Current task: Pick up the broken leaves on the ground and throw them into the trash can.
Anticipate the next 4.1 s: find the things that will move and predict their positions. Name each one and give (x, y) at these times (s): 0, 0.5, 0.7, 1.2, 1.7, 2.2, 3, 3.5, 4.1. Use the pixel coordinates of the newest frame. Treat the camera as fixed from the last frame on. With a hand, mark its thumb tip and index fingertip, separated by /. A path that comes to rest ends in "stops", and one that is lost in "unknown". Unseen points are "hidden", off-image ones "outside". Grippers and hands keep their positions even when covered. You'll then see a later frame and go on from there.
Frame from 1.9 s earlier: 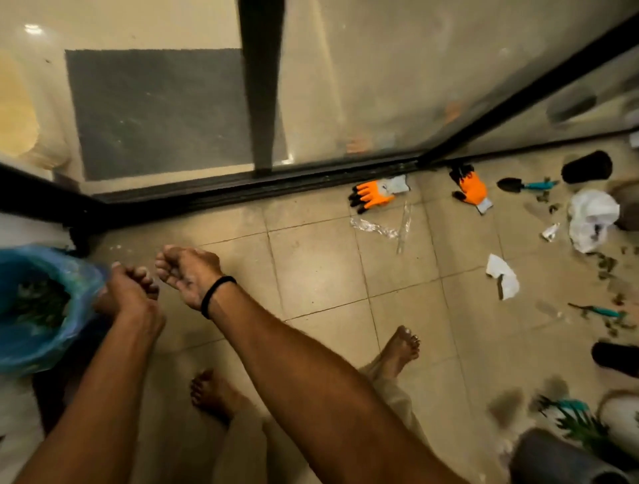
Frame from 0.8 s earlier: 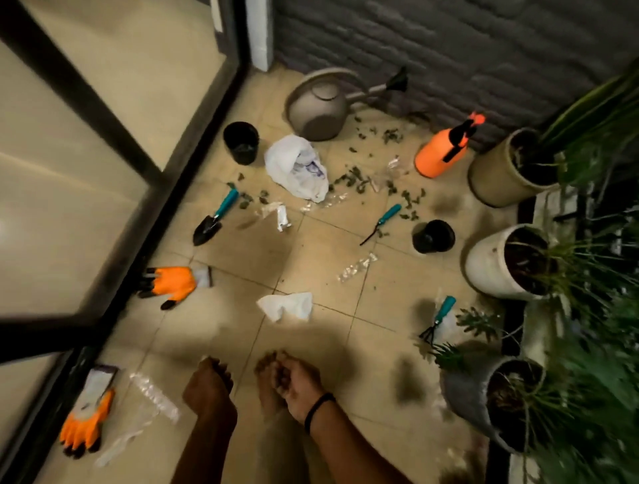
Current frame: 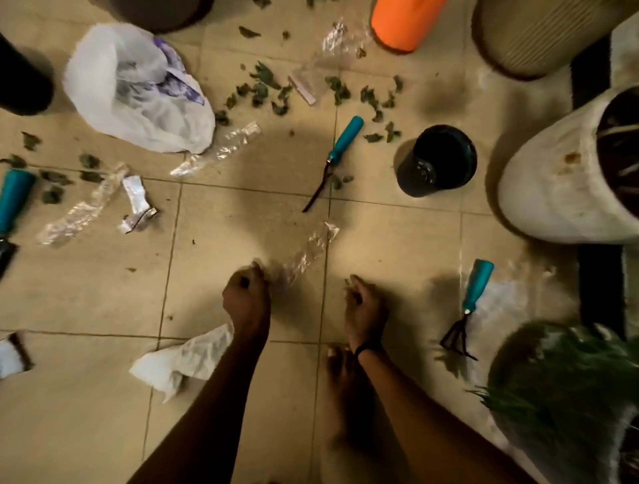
left hand: (251, 263)/(263, 277) (252, 250)/(260, 261) (266, 238)/(272, 248) (250, 235)/(259, 246) (285, 182)/(288, 194) (323, 184)/(328, 161) (303, 182)/(301, 184) (294, 221)/(297, 207) (295, 203)/(296, 195)
right hand: (348, 294)/(352, 278) (349, 282)/(345, 278) (347, 269)/(344, 265) (329, 234)/(325, 230) (332, 180)/(338, 178) (356, 188)/(350, 186) (344, 190)/(340, 192) (339, 213)/(336, 217) (329, 218)/(325, 219)

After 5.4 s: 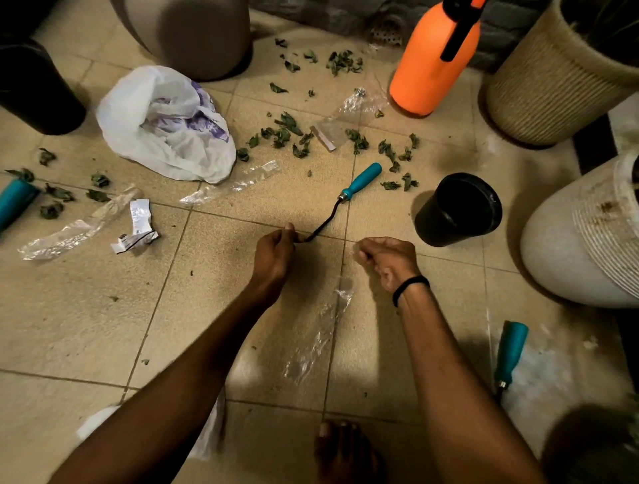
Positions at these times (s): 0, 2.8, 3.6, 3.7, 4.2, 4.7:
handful of broken green leaves: (392, 158) (389, 154) (416, 137) hidden hidden hidden
left hand: (287, 222)/(305, 239) (360, 101)/(367, 128) (396, 158)/(373, 151) (384, 154)/(372, 150) (374, 151)/(369, 147) (374, 152)/(370, 144)
right hand: (359, 246)/(362, 243) (395, 174)/(396, 173) (407, 149)/(407, 149) (408, 141)/(409, 137) (398, 137)/(406, 134) (386, 118)/(391, 114)

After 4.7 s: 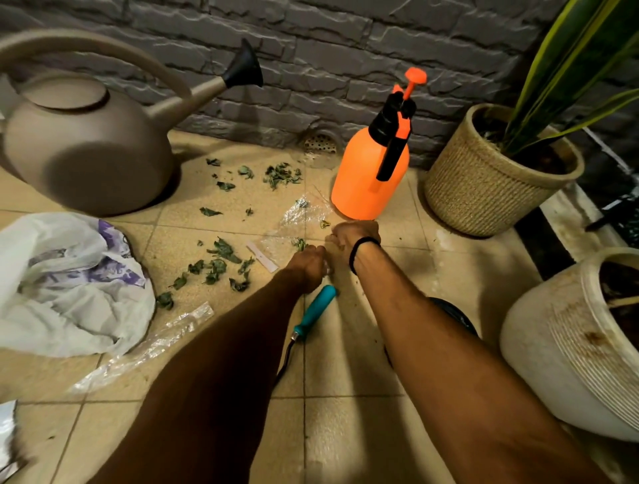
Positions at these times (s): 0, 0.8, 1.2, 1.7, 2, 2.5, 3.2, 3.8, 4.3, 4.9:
handful of broken green leaves: hidden (272, 291) (252, 302) (254, 302) (267, 295) (274, 288) (264, 300) (138, 300) (91, 282) hidden
small bunch of green leaf scraps: (217, 271) (217, 271) (217, 271) (217, 271) (217, 271) (217, 271) (217, 271) (217, 271) (236, 289) (242, 287)
left hand: (326, 267)/(320, 257) (274, 276)/(291, 271) (244, 285)/(251, 288) (250, 284)/(253, 287) (261, 279)/(269, 279) (266, 275)/(284, 267) (264, 284)/(276, 286) (143, 261)/(150, 287) (129, 263)/(132, 290) (165, 298)/(167, 285)
right hand: (333, 235)/(337, 230) (276, 289)/(267, 281) (281, 266)/(275, 261) (298, 255)/(307, 232) (310, 249)/(305, 246) (277, 263)/(280, 258) (327, 239)/(330, 238) (218, 288)/(241, 265) (243, 288)/(245, 285) (239, 293)/(238, 292)

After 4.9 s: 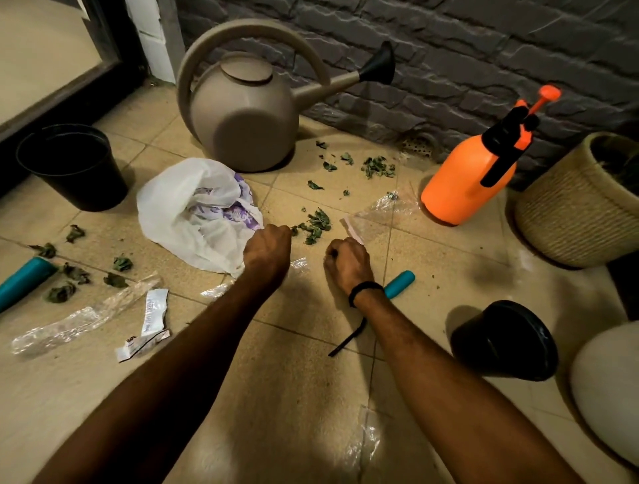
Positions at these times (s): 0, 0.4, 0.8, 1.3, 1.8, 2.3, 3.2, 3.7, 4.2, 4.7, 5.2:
handful of broken green leaves: hidden hidden hidden hidden (269, 204) (235, 205) hidden hidden hidden hidden hidden
small bunch of green leaf scraps: (332, 253) (359, 265) (346, 257) (313, 240) (330, 242) (303, 250) hidden hidden hidden hidden hidden
left hand: (276, 245)/(277, 236) (292, 226)/(288, 246) (285, 228)/(282, 216) (291, 241)/(294, 231) (276, 210)/(280, 220) (240, 210)/(248, 221) unknown
right hand: (331, 257)/(329, 257) (351, 271)/(349, 267) (344, 261)/(337, 260) (316, 246)/(314, 238) (327, 248)/(329, 244) (291, 254)/(296, 255) unknown

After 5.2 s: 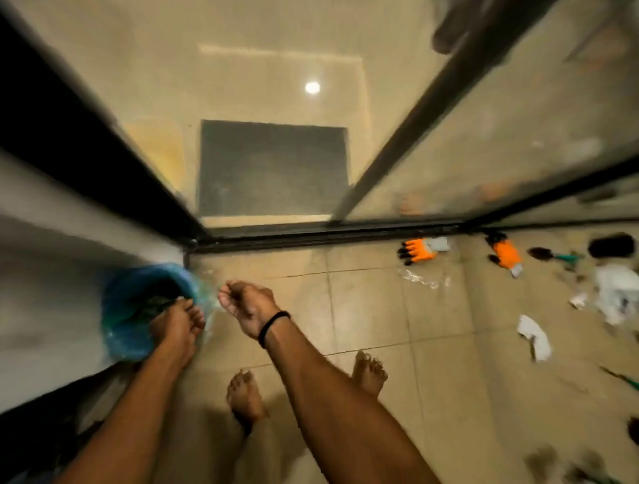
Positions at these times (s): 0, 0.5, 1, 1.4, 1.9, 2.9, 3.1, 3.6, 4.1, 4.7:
bunch of dark crumpled leaves: (577, 268) (577, 268) (577, 268) (577, 268) (577, 268) (577, 268) (582, 261) (583, 264) (574, 259) (605, 302)
left hand: (186, 301)/(192, 304) (433, 292)/(436, 296) (588, 296)/(578, 300) outside/(630, 300) outside (579, 273)/(582, 267) (585, 271)/(581, 268) (579, 258)/(579, 257) (573, 249)/(579, 247) (596, 266)/(596, 275)
right hand: (229, 289)/(227, 286) (480, 305)/(478, 302) (620, 331)/(619, 329) outside outside (585, 276)/(581, 273) (588, 265)/(585, 262) (587, 263)/(584, 259) (577, 260)/(575, 258) (603, 298)/(602, 299)

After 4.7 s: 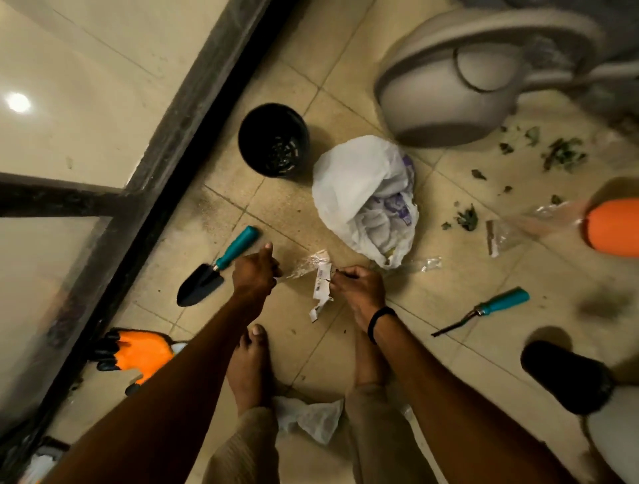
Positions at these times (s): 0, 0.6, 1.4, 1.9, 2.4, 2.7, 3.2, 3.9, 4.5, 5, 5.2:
bunch of dark crumpled leaves: (341, 273) (422, 324) hidden hidden hidden hidden (366, 330) (475, 259) (502, 221) (522, 191) (521, 181)
curled green leaf clump: (466, 218) (466, 218) (466, 218) (466, 218) (466, 218) (466, 218) (466, 218) (466, 218) (467, 218) (518, 190) (517, 181)
left hand: (266, 241)/(277, 263) (286, 308)/(276, 316) (287, 329)/(256, 328) (275, 331)/(275, 339) (278, 324)/(260, 331) (290, 318)/(262, 324) (276, 308)/(269, 322) (444, 234)/(433, 228) (450, 230)/(453, 219) (489, 181)/(486, 179) (498, 176)/(486, 166)
right hand: (329, 277)/(332, 275) (420, 322)/(417, 316) (341, 333)/(344, 342) (321, 355)/(316, 362) (301, 377)/(306, 378) (315, 351)/(314, 353) (364, 315)/(362, 315) (478, 246)/(481, 245) (463, 228)/(469, 214) (525, 193)/(528, 185) (522, 187)/(523, 179)

